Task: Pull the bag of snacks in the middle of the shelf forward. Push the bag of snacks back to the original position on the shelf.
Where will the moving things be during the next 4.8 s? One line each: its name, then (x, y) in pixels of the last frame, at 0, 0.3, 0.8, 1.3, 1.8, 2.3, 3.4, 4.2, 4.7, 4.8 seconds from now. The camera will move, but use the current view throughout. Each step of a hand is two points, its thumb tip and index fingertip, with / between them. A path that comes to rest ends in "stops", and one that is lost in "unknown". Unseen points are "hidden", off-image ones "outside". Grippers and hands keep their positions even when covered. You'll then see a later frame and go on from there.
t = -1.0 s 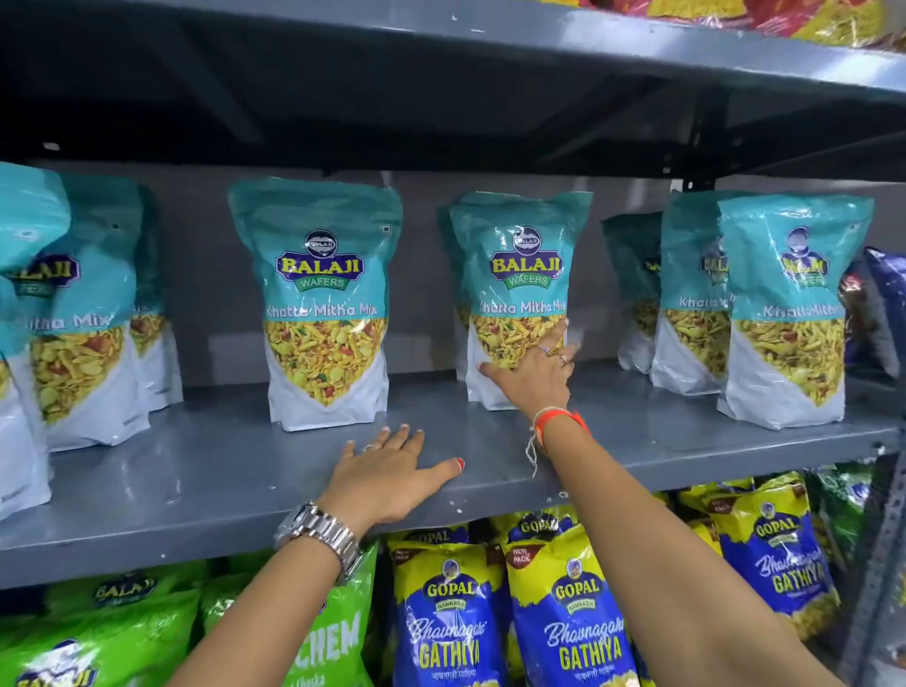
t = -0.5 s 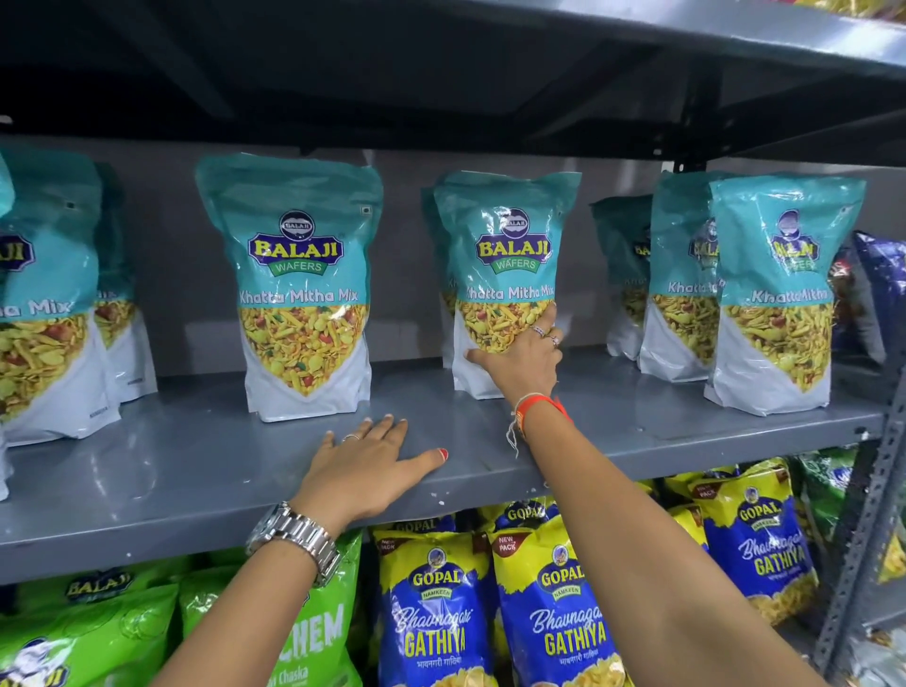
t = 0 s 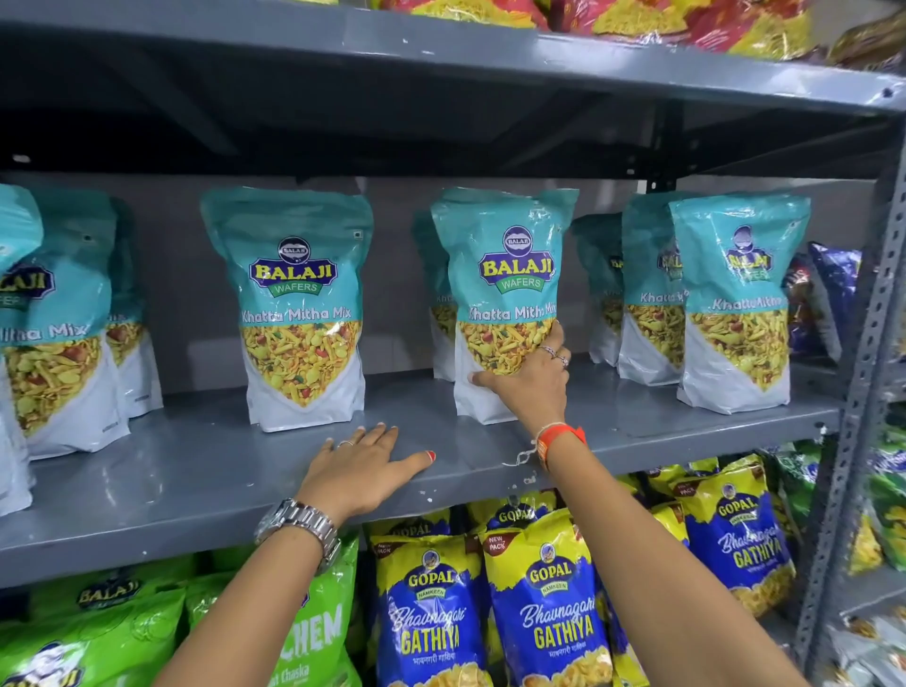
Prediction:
teal Balaji snack bag: (504, 303) (520, 308) (521, 316) (530, 310) stops
teal Balaji snack bag: (294, 309) (294, 309) (294, 309) (294, 309) (282, 309) (277, 310) (253, 332) (239, 336) (251, 332) (252, 332)
left hand: (429, 454)/(397, 420) (429, 453)/(395, 421) (428, 460)/(392, 431) (318, 473)/(273, 468) (226, 480)/(182, 454) (219, 474)/(186, 446) (211, 476)/(183, 453) stops
right hand: (471, 374)/(553, 324) (487, 387)/(574, 330) (482, 394)/(582, 335) (399, 408)/(445, 343) (256, 378)/(359, 342) (244, 377)/(359, 334) (220, 429)/(378, 355) (196, 435)/(366, 355) (217, 432)/(365, 356) (218, 431)/(364, 357)

